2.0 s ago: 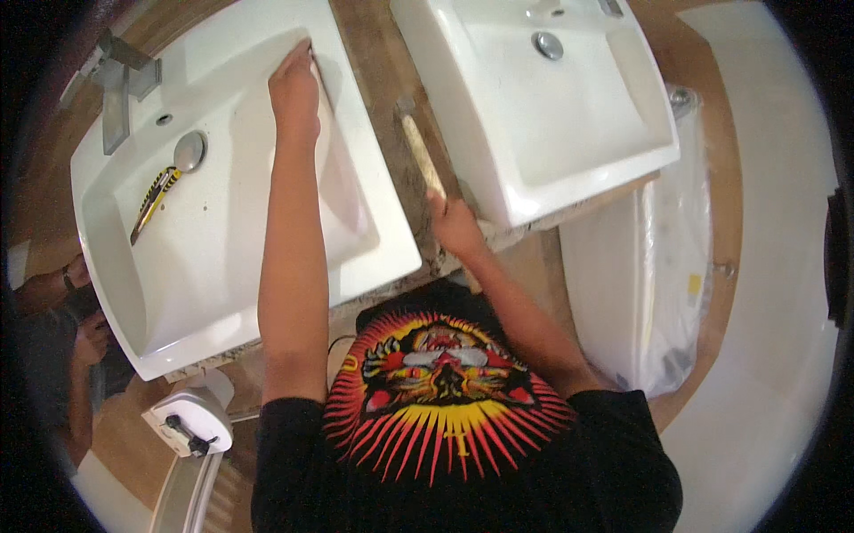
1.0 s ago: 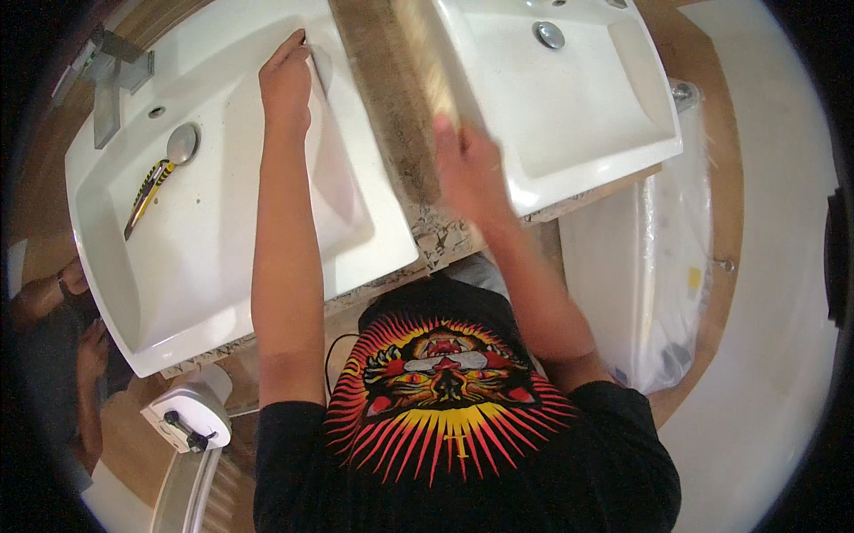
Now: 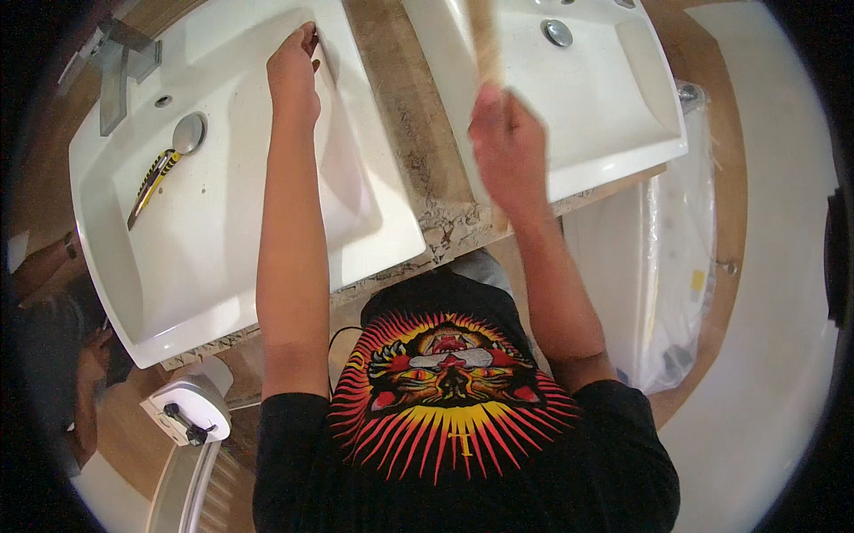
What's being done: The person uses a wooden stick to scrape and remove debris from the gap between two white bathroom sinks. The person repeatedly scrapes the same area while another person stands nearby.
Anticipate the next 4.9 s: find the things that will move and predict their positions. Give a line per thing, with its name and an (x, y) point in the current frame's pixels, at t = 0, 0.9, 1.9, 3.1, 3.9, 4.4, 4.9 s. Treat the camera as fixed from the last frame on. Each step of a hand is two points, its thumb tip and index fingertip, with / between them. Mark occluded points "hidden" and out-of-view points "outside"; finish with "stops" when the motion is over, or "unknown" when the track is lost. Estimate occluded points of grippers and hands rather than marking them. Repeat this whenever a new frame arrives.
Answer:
hammer with long wooden handle: (487, 60) (517, 50) (429, 179) (470, 81) (467, 108) (429, 182) (535, 67)
left hand: (301, 33)/(313, 22) (298, 28)/(314, 21) (294, 32)/(309, 22) (283, 33)/(304, 22) stops
right hand: (485, 98)/(477, 118) (490, 110)/(477, 132) (430, 201)/(440, 220) (468, 118)/(459, 145) (467, 144)/(462, 161) (434, 205)/(443, 222) (494, 127)/(483, 137)

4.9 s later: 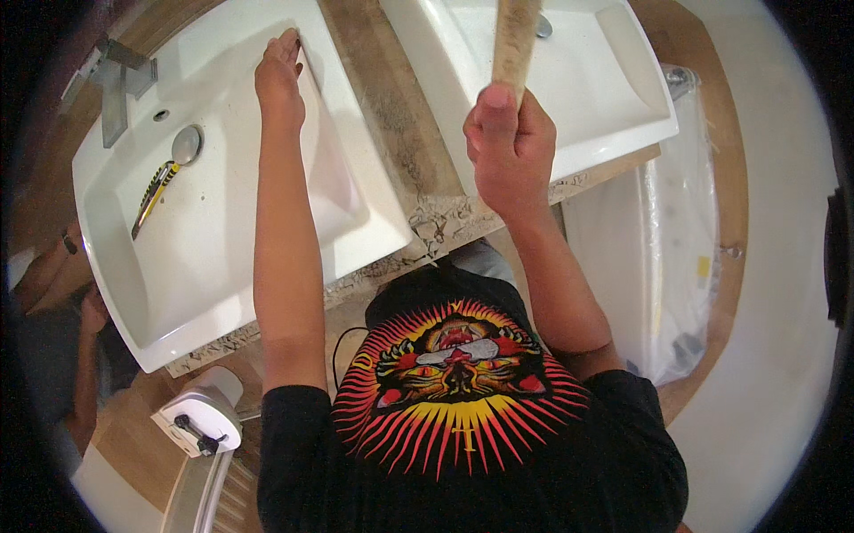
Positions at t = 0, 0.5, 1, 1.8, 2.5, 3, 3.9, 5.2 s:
hammer with long wooden handle: (511, 56) (425, 194) (470, 106) (469, 84) (430, 126) (425, 198) (405, 133) (417, 138)
right hand: (474, 116)/(468, 129) (433, 215)/(445, 234) (458, 152)/(457, 165) (463, 144)/(460, 159) (444, 161)/(449, 180) (436, 223)/(444, 238) (400, 144)/(410, 170) (420, 162)/(421, 176)

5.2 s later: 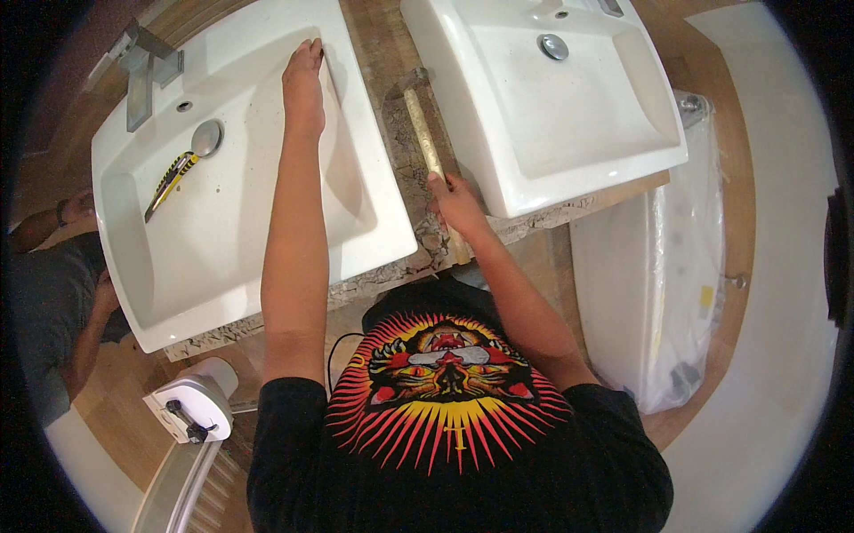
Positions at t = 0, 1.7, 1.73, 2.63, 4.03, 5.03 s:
left hand: (303, 49)/(309, 43) (297, 49)/(309, 44) (297, 48)/(310, 43) (301, 44)/(311, 39) (301, 45)/(310, 39) (336, 57)/(325, 36)
right hand: (429, 176)/(430, 189) (424, 185)/(436, 178) (425, 184)/(436, 178) (413, 213)/(422, 159) (431, 173)/(430, 180) (422, 168)/(430, 174)

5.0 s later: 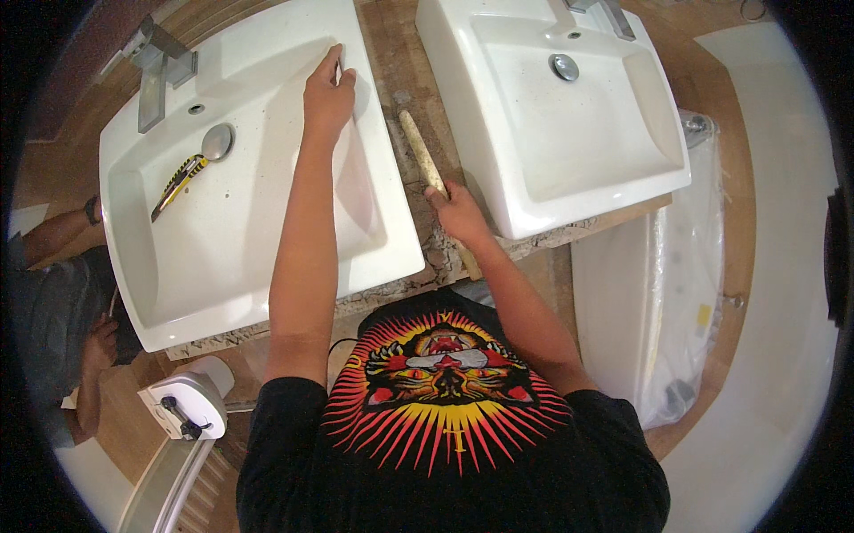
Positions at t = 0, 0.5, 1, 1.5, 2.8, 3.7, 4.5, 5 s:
hammer with long wooden handle: (428, 168) (457, 105) (436, 134) (430, 159) (431, 160) (457, 76) (469, 32) (423, 113)
left hand: (350, 70)/(340, 48) (340, 73)/(329, 43) (334, 69)/(329, 48) (327, 62)/(333, 48) (320, 59)/(330, 47) (317, 65)/(331, 52) (318, 69)/(330, 53) (324, 68)/(333, 51)
right hand: (429, 186)/(437, 191) (451, 145)/(450, 162) (438, 156)/(441, 179) (434, 175)/(440, 197) (433, 174)/(443, 196) (457, 109)/(458, 141) (458, 83)/(446, 107) (433, 134)/(441, 165)

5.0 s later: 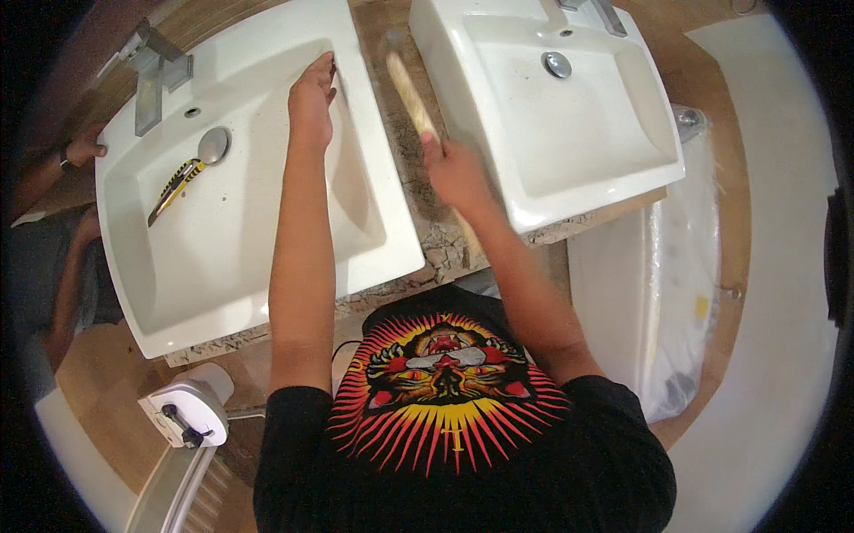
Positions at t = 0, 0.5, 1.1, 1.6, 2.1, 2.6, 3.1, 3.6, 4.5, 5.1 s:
hammer with long wooden handle: (418, 113) (422, 151) (425, 150) (470, 11) (428, 107) (422, 142) (476, 7) (431, 153) (435, 139) (422, 146)
left hand: (319, 70)/(328, 53) (319, 68)/(326, 56) (293, 74)/(296, 71) (301, 70)/(316, 59) (300, 69)/(318, 60) (300, 72)/(318, 60) (301, 71)/(320, 59) (306, 67)/(322, 55) (304, 64)/(322, 51) (305, 70)/(321, 59)
right hand: (429, 133)/(437, 164) (420, 160)/(431, 187) (421, 147)/(430, 165) (446, 30)/(441, 55) (429, 127)/(439, 155) (418, 153)/(429, 180) (454, 47)/(445, 69) (429, 162)/(431, 182) (434, 159)/(439, 178) (423, 143)/(432, 165)

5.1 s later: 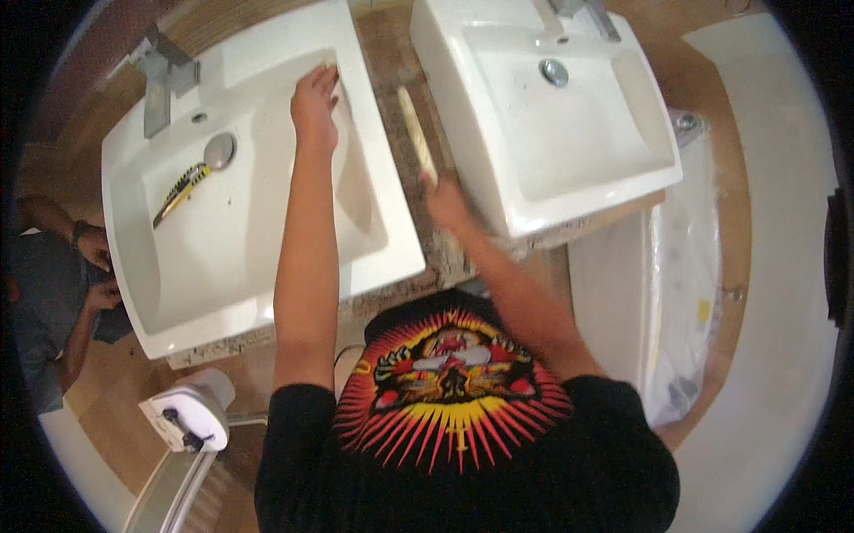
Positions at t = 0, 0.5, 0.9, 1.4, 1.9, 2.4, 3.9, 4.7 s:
hammer with long wooden handle: (422, 152) (450, 18) (415, 136) (426, 124) (464, 17) (425, 102) (428, 64) (428, 23)
right hand: (423, 149)/(432, 170) (445, 59)/(443, 88) (419, 153)/(429, 177) (425, 116)/(432, 127) (462, 51)/(450, 84) (435, 124)/(441, 152) (437, 89)/(441, 119) (434, 49)/(434, 79)

